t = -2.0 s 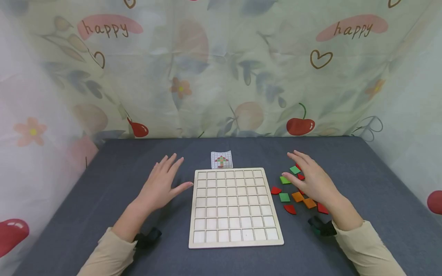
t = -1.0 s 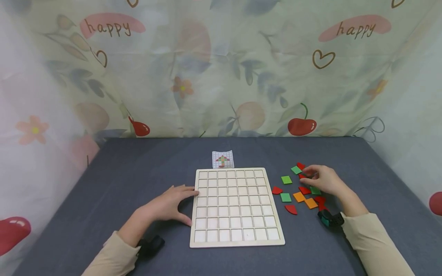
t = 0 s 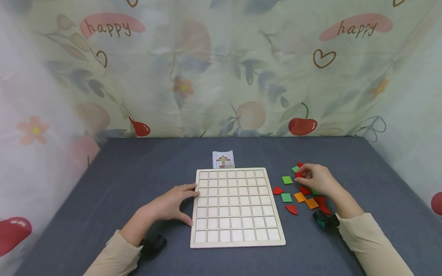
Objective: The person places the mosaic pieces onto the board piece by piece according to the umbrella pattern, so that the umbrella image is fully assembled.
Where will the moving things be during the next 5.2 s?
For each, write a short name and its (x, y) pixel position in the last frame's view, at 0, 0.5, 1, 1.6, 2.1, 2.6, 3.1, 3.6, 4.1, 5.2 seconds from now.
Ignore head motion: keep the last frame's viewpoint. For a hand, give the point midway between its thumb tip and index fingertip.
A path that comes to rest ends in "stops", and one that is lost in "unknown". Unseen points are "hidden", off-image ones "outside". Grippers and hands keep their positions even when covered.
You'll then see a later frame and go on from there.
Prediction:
red triangle tile: (299, 176) (285, 174) (270, 175) (254, 177) (243, 179) (233, 181) stops
right hand: (293, 175) (279, 173) (265, 175) (249, 176) (240, 178) (231, 180) (231, 181) (230, 181) (248, 172) (274, 190)

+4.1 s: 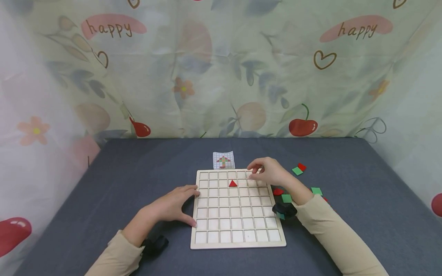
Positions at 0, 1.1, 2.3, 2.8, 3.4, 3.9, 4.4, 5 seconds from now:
red quarter-circle tile: (278, 192) (278, 191) (270, 182) (257, 184) (246, 188) (244, 191) stops
right hand: (248, 173) (274, 191) (266, 181) (257, 182) (247, 184) (243, 186) (242, 187) (259, 176)

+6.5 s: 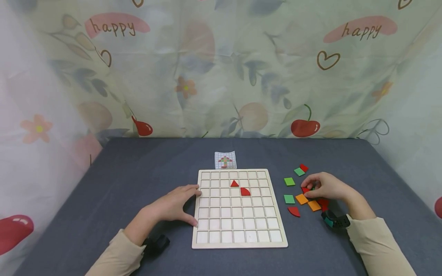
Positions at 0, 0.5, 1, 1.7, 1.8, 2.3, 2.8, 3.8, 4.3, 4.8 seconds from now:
red quarter-circle tile: (306, 190) (293, 183) (280, 183) (266, 186) (265, 187) (258, 195) (256, 200) stops
right hand: (300, 190) (288, 183) (275, 182) (262, 186) (261, 186) (254, 195) (254, 199) (277, 180) (288, 181) (287, 181)

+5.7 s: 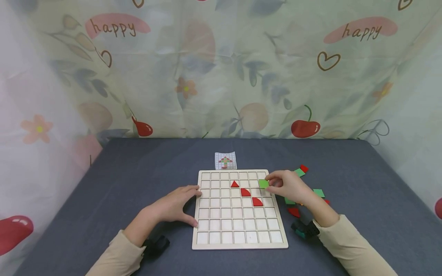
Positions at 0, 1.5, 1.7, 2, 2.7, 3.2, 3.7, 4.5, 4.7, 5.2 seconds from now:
lime green square tile: (263, 184) (236, 191) stops
green square tile: (289, 202) (289, 202) (289, 202) (289, 202) (289, 202) (289, 202) (289, 202) (288, 197) (286, 194) (277, 189)
right hand: (264, 183) (237, 191) (237, 191) (236, 191) (238, 190) (265, 179) (284, 193) (288, 197) (286, 194) (277, 190)

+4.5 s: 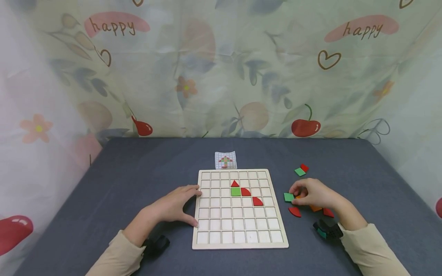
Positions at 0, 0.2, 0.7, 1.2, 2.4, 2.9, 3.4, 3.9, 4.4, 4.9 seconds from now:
green square tile: (289, 197) (286, 194) (277, 189) (265, 190) (250, 198) (247, 200) stops
right hand: (288, 197) (286, 194) (277, 189) (267, 190) (250, 197) (249, 199) (248, 200) (254, 194) (274, 185) (289, 184)

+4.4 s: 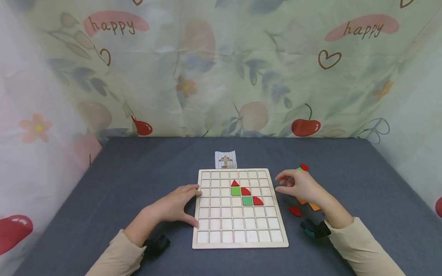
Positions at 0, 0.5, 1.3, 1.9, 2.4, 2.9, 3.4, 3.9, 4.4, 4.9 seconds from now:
orange square tile: (302, 201) (302, 201) (301, 198) (297, 193) (284, 189) (272, 188) (262, 189) (250, 193) (242, 197) (237, 201)
right hand: (274, 184) (289, 183) (297, 198) (294, 193) (281, 189) (269, 188) (261, 189) (250, 193) (242, 197) (238, 200)

